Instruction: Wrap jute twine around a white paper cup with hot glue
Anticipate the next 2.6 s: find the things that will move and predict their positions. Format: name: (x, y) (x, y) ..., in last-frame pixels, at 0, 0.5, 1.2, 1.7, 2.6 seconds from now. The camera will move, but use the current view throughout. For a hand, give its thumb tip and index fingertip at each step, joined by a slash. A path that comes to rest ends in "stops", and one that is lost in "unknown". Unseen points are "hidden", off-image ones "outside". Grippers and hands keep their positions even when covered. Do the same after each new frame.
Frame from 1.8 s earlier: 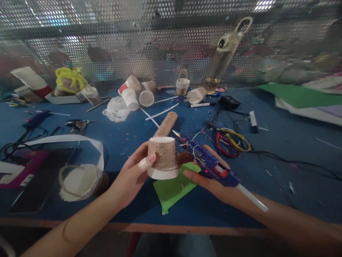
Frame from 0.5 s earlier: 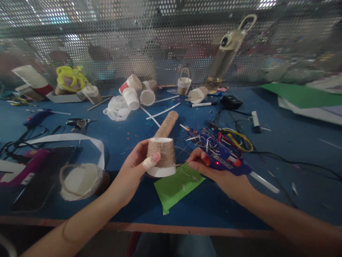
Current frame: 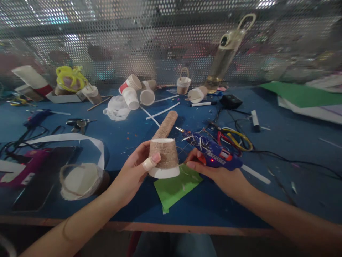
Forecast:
twine-wrapped white paper cup: (164, 158) (167, 160) (170, 163) (165, 160) (168, 164)
left hand: (158, 151)/(161, 143) (161, 156)/(163, 144) (163, 158)/(167, 145) (163, 155)/(165, 145) (164, 158)/(169, 146)

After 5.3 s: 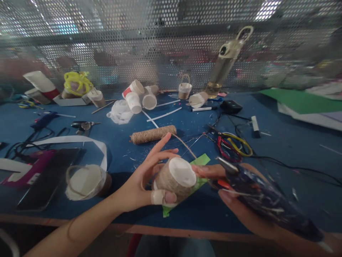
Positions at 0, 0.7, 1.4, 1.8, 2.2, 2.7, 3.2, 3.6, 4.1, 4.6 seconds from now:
twine-wrapped white paper cup: (175, 181) (178, 192) (182, 216) (179, 212) (174, 193) (157, 158) (154, 153) (155, 156) stops
blue hot glue gun: (265, 198) (228, 178) (204, 166) (248, 178) (238, 173) (226, 167) (218, 186) (214, 193) (212, 197) (212, 194)
left hand: (178, 203)/(183, 159) (174, 213)/(183, 168) (170, 251)/(193, 189) (169, 242)/(189, 184) (160, 202)/(180, 165) (144, 149)/(156, 136) (140, 143)/(148, 130) (145, 148)/(153, 136) (150, 153)/(150, 135) (150, 152)/(149, 137)

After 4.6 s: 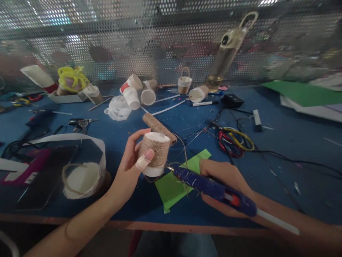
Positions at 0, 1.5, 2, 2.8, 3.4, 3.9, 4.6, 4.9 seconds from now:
twine-wrapped white paper cup: (154, 153) (155, 155) (153, 156) (153, 154) (164, 160) (164, 159) (162, 155) (161, 156)
blue hot glue gun: (213, 189) (213, 192) (213, 189) (212, 180) (223, 171) (218, 163) (220, 159) (221, 159)
left hand: (149, 149)/(148, 132) (152, 151)/(150, 135) (147, 146)/(150, 134) (142, 143)/(149, 133) (157, 150)/(160, 138) (157, 152)/(159, 138) (159, 153)/(157, 137) (159, 151)/(156, 137)
right hand: (201, 187)/(213, 186) (201, 188)/(214, 188) (200, 187)/(215, 187) (200, 182)/(213, 183) (195, 174)/(203, 165) (189, 168)/(194, 165) (190, 164)/(198, 163) (192, 163)/(197, 161)

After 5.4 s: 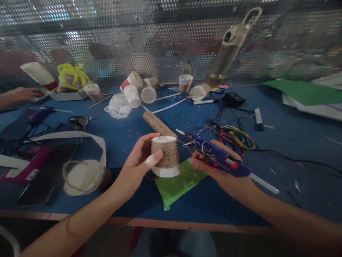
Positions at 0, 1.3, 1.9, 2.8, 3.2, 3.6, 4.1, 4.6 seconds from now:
twine-wrapped white paper cup: (166, 156) (174, 163) (155, 151) (156, 150) stops
blue hot glue gun: (218, 156) (220, 160) (217, 180) (218, 191) (219, 187) (219, 185) (218, 186) (216, 182)
left hand: (160, 150)/(159, 137) (163, 152)/(170, 144) (147, 145)/(154, 133) (150, 149)/(152, 133) (148, 146)/(154, 131) (147, 143)/(154, 129) (147, 142)/(155, 132) (144, 140)/(152, 129)
right hand: (192, 159)/(198, 159) (192, 164)/(197, 161) (194, 182)/(205, 182) (205, 189)/(218, 186) (203, 183)/(220, 185) (203, 183)/(219, 186) (201, 184)/(218, 184) (201, 180)/(216, 182)

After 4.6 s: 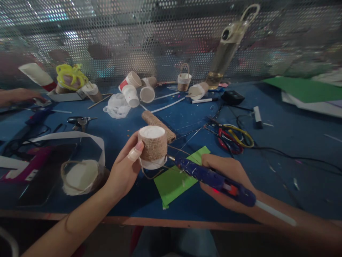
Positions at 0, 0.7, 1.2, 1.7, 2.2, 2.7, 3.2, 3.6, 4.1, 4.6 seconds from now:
twine-wrapped white paper cup: (152, 147) (164, 152) (166, 154) (163, 152) (162, 151) (165, 155) (168, 158) (172, 159) (169, 157) (173, 165)
blue hot glue gun: (214, 180) (211, 166) (210, 165) (212, 158) (224, 162) (221, 158) (218, 159) (215, 159) (213, 161) (216, 162)
left hand: (142, 139)/(150, 128) (154, 144)/(158, 134) (155, 144)/(162, 136) (156, 145)/(157, 134) (157, 145)/(156, 134) (158, 146)/(160, 137) (161, 150)/(164, 140) (164, 156)/(166, 139) (172, 171)/(165, 139) (172, 186)/(166, 147)
right hand: (199, 179)/(214, 180) (187, 171)/(190, 157) (189, 168)/(194, 162) (189, 165)/(196, 161) (193, 164)/(202, 161) (192, 160)/(198, 159) (193, 162)/(199, 161) (193, 162)/(199, 159) (190, 166)/(198, 160) (191, 165)/(200, 159)

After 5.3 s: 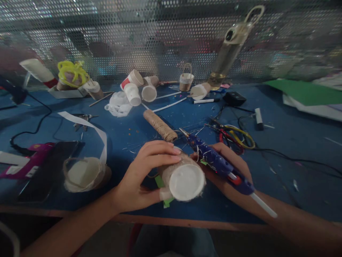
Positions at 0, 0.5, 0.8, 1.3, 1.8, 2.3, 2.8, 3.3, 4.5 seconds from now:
twine-wrapped white paper cup: (182, 177) (172, 156) (171, 157) (160, 149) (156, 148) (156, 146) (156, 146) (155, 146) (160, 150)
blue hot glue gun: (218, 162) (225, 168) (225, 173) (218, 193) (218, 183) (215, 184) (211, 186) (212, 186) (222, 161)
left hand: (175, 192)/(184, 159) (166, 155)/(168, 139) (164, 148)/(173, 143) (154, 140)/(163, 137) (150, 140)/(161, 133) (152, 144)/(153, 131) (156, 147)/(152, 132) (156, 147)/(152, 132) (154, 145)/(159, 134)
right hand: (196, 164)/(203, 161) (193, 172)/(202, 163) (192, 174)/(201, 165) (202, 188)/(201, 183) (199, 183)/(209, 183) (199, 182)/(210, 181) (201, 181)/(213, 180) (204, 183)/(214, 181) (195, 165)/(204, 163)

